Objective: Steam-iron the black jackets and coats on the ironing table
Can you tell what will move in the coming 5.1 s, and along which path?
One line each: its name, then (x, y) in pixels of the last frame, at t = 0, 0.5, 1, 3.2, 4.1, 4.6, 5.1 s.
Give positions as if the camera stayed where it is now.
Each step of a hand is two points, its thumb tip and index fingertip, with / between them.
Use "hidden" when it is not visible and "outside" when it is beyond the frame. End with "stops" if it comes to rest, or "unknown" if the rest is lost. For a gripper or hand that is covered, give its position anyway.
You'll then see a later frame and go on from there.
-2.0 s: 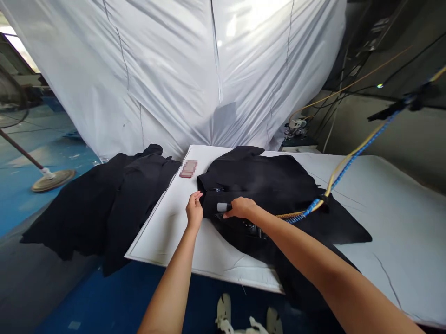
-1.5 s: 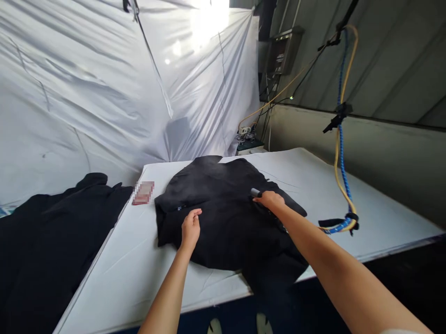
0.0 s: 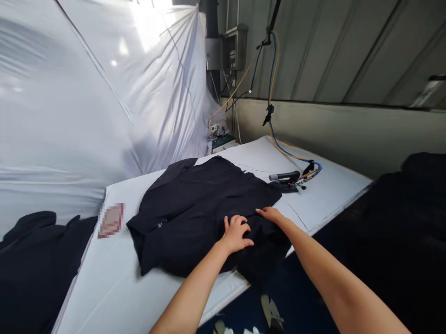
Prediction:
black zip jacket: (206, 212) (205, 205) (207, 203) (202, 202) (214, 207) (216, 201) (216, 206)
left hand: (251, 237)/(249, 230) (202, 204)/(207, 206) (200, 215)/(184, 202) (171, 186)/(168, 180) (189, 186)/(182, 180) (203, 196)/(198, 183) (197, 192)/(192, 177)
right hand: (257, 208)/(262, 214) (236, 185)/(237, 181) (218, 179)/(221, 175) (187, 156)/(189, 156) (224, 179)/(220, 174) (207, 201)/(207, 191) (199, 204)/(206, 195)

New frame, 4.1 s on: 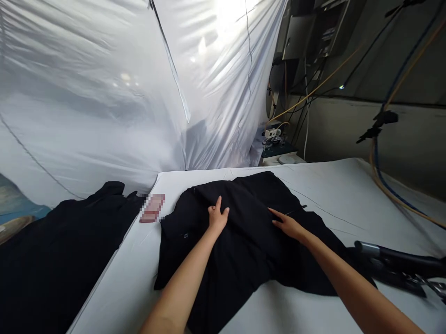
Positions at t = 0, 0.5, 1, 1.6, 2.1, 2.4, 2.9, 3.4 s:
black zip jacket: (247, 237) (255, 235) (246, 239) (232, 237) (229, 240) (229, 240) (229, 242) (241, 303)
left hand: (223, 208)/(218, 197) (237, 230)/(235, 209) (232, 219)/(230, 198) (224, 218)/(226, 201) (211, 195)/(213, 194) (210, 193)/(210, 183) (219, 201)/(220, 200) (260, 270)/(274, 249)
right hand: (272, 218)/(267, 206) (241, 241)/(244, 224) (230, 240)/(241, 229) (239, 252)/(241, 241) (258, 268)/(275, 279) (265, 270)/(275, 283) (265, 272)/(288, 270) unknown

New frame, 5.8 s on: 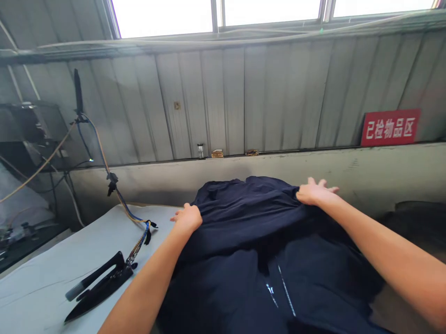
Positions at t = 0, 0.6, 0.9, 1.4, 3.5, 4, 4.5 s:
black zip jacket: (258, 241) (248, 222) (246, 217) (243, 226) (252, 239) (244, 256) (216, 275)
left hand: (198, 217)/(195, 211) (213, 211)/(211, 205) (212, 219)/(211, 211) (202, 212)/(202, 208) unknown
right hand: (286, 191)/(288, 182) (268, 199)/(266, 194) (268, 206)/(265, 200) (266, 197)/(264, 196) (274, 212)/(276, 204) (282, 228)/(281, 215) unknown

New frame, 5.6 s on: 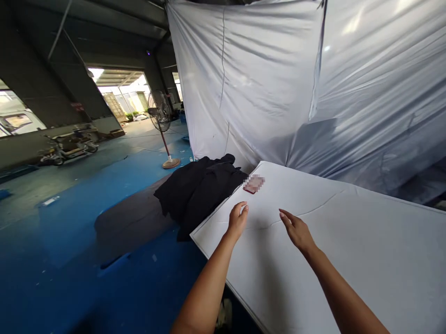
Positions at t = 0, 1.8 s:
left hand: (246, 206)/(248, 202) (205, 178)/(197, 170)
right hand: (282, 213)/(278, 211) (225, 177)/(225, 175)

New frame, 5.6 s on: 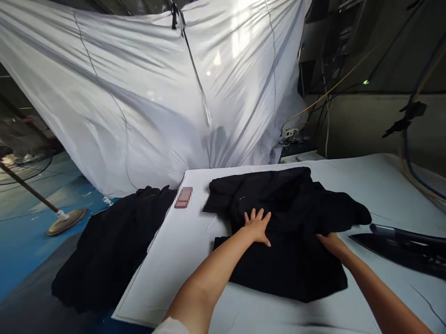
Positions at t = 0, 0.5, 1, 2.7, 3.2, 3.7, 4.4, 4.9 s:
black fur-lined jacket: (286, 223) (273, 213) (278, 210) (275, 167) (279, 202) (269, 190) (272, 189) (269, 198)
left hand: (271, 247)/(270, 211) (249, 232)/(255, 203) (247, 209)/(250, 200) (230, 177)/(239, 163) (261, 222)/(253, 214) (253, 199)/(242, 193) (242, 223)/(245, 213) (244, 230)/(250, 227)

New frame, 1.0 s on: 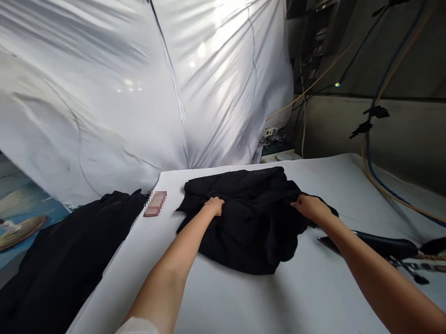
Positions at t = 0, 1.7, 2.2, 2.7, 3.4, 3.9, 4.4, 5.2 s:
black fur-lined jacket: (251, 215) (248, 170) (253, 206) (246, 192) (248, 192) (244, 201) (246, 200) (242, 200)
left hand: (220, 216)/(225, 204) (201, 182)/(212, 166) (234, 229)/(227, 220) (229, 202)/(219, 196) (215, 230)/(219, 219) (216, 238)/(224, 233) (234, 228)/(238, 230) (228, 235)/(235, 229)
right hand: (290, 205)/(296, 206) (281, 171)/(271, 159) unknown

